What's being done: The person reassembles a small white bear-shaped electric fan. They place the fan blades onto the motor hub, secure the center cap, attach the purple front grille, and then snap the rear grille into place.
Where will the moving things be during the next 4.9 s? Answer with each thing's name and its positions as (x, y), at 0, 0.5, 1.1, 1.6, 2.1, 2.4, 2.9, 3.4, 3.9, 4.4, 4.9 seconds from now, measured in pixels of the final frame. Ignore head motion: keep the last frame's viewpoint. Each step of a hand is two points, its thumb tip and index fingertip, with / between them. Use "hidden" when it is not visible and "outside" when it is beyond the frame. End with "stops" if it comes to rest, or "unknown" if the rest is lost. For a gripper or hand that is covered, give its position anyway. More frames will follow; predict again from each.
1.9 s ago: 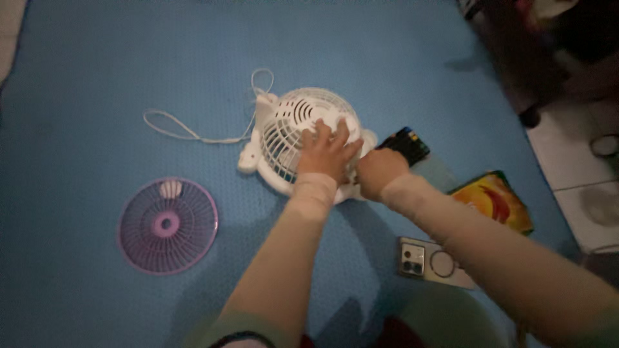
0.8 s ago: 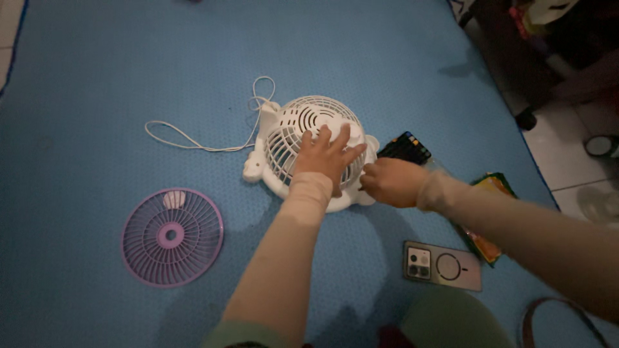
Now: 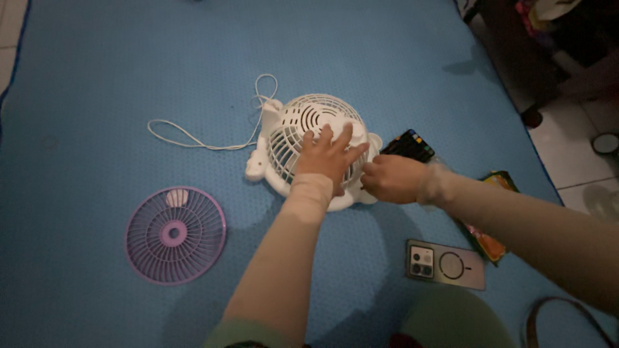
white bear-shaped fan: (313, 154) (312, 152) (311, 149) (311, 151) (311, 153) (313, 151) (310, 152) (312, 153) (311, 151) (306, 155) (305, 143)
black screwdriver with red cap: (365, 187) hidden hidden (365, 186) (364, 186) (364, 186) (363, 186) (378, 186) (394, 184) (411, 183) (431, 164)
left hand: (337, 195)/(367, 143) (335, 191)/(365, 143) (336, 190)/(365, 142) (336, 190)/(366, 143) (335, 195)/(363, 144) (336, 191)/(365, 144) (333, 192)/(363, 142) (335, 189)/(365, 142) (336, 186)/(367, 139) (369, 193)/(366, 189) (367, 176)/(364, 172)
right hand: (377, 190)/(379, 188) (367, 185)/(370, 181) (365, 183)/(370, 174) (378, 193)/(376, 188) (362, 188)/(368, 186) (376, 187)/(376, 186) (371, 190)/(372, 188) (367, 189)/(372, 183) (368, 185)/(379, 183) (408, 188)/(415, 187) (431, 162)/(421, 169)

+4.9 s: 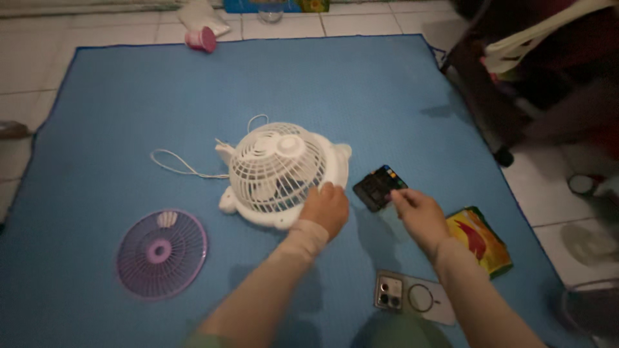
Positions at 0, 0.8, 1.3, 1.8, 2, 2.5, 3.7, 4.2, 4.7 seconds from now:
white bear-shaped fan: (285, 176) (311, 224) (281, 223) (274, 220) (268, 219) (264, 219) (264, 219) (275, 222) (277, 223)
black screwdriver with red cap: (396, 196) (354, 176) (322, 213) (321, 206) (314, 210) (290, 216) hidden hidden hidden
left hand: (340, 206)/(338, 203) (275, 167)/(269, 170) (232, 175)/(217, 162) (276, 201)/(261, 172) (271, 244)/(272, 203) (256, 244)/(271, 203) (269, 242)/(268, 199) (282, 254)/(278, 205) (283, 248)/(280, 208)
right hand: (393, 194)/(389, 201) (360, 184)/(354, 186) (322, 216)/(323, 210) (316, 211)/(317, 201) (313, 217)/(314, 206) (294, 222)/(295, 213) (282, 211)/(285, 208) (294, 214)/(302, 211) (295, 221)/(300, 220)

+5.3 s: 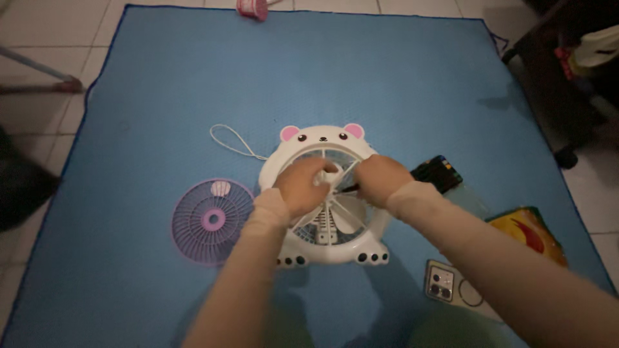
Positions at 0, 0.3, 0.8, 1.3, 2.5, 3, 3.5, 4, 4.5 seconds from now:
white bear-shaped fan: (325, 194) (328, 194) (327, 193) (324, 193) (330, 191) (334, 193) (331, 191) (332, 194) (335, 204)
black screwdriver with red cap: (351, 189) (348, 187) (355, 170) (346, 177) (350, 179) hidden hidden hidden hidden
left hand: (332, 189)/(339, 172) (335, 200)/(336, 187) (337, 197)/(329, 181) (334, 197)/(328, 179) (339, 194)/(334, 172) (345, 181)/(349, 177) (342, 185)/(344, 174) (323, 189)/(321, 185) (340, 185)/(342, 170)
right hand: (363, 195)/(363, 188) (351, 181)/(346, 177) (363, 159)/(362, 153) (356, 164)/(355, 159) (358, 173)/(351, 168) (341, 176)/(336, 170) (351, 191)/(347, 174) (342, 193)/(347, 186) (348, 206)/(350, 206)

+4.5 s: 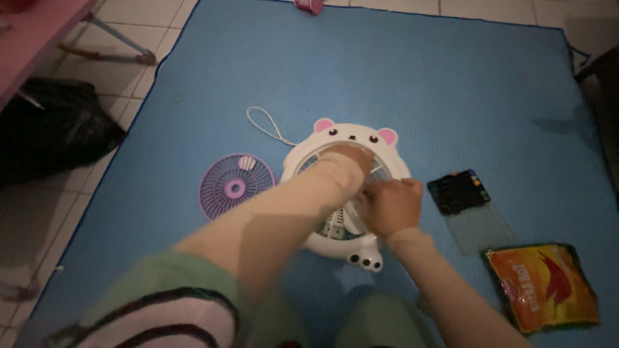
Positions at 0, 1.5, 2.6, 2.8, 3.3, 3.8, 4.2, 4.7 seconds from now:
black screwdriver with red cap: hidden hidden hidden hidden (384, 177) (384, 174) (390, 172) (415, 154)
left hand: (356, 174)/(362, 162) (361, 186)/(373, 178) (385, 188)/(389, 173) (397, 188)/(393, 175) (349, 171)/(360, 165) (358, 203)/(358, 184) (360, 190)/(362, 185) (341, 157)/(348, 157)
right hand: (357, 195)/(360, 196) (357, 187)/(359, 177) (374, 197)/(377, 181) (382, 192)/(382, 187) (376, 188)/(375, 175) (376, 187)/(376, 174) (381, 184)/(383, 169) (407, 160)/(412, 146)

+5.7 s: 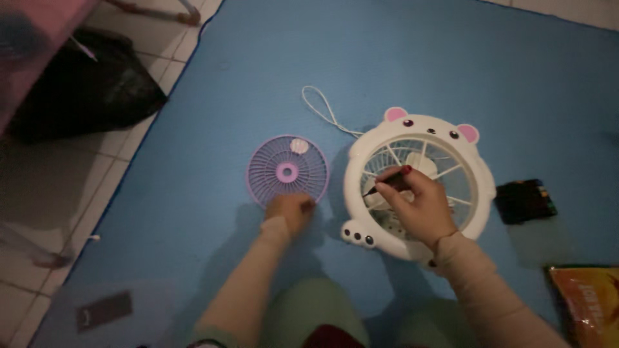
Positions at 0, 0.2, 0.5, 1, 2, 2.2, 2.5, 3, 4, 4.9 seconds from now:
black screwdriver with red cap: (389, 180) (395, 173) (428, 159) (439, 170) (430, 176) (430, 176) (424, 179) (427, 179) (432, 179) hidden
left hand: (309, 208)/(311, 204) (303, 215)/(306, 212) (342, 186)/(337, 159) (385, 205)/(375, 166) (395, 184)/(399, 157) (406, 177)/(425, 160) (419, 178)/(431, 173) (415, 176)/(417, 174) (416, 181)/(417, 168) (413, 184)/(410, 182)
right hand: (381, 188)/(381, 178) (390, 182)/(391, 170) (428, 160)/(428, 151) (441, 171)/(441, 165) (429, 180)/(426, 174) (429, 182)/(426, 175) (415, 182)/(411, 172) (410, 181)/(416, 167) (406, 187)/(415, 166) (405, 190)/(410, 171)

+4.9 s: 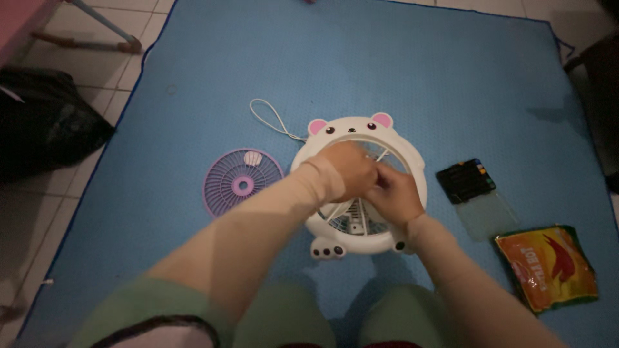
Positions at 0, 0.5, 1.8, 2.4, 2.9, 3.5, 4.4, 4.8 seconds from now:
black screwdriver with red cap: hidden hidden hidden (373, 166) (381, 167) (386, 171) stops
left hand: (363, 182)/(361, 180) (361, 183)/(372, 171) (354, 184)/(356, 180) (367, 172)/(359, 159) (367, 166)/(375, 146) (362, 188)/(364, 185) (359, 192)/(357, 186) (357, 195)/(360, 181)
right hand: (359, 188)/(361, 170) (365, 179)/(364, 154) (362, 185)/(360, 173) (358, 181)/(364, 156) (382, 175)/(375, 168) (384, 177)/(376, 170) (369, 195)/(387, 170) (366, 191)/(384, 180)

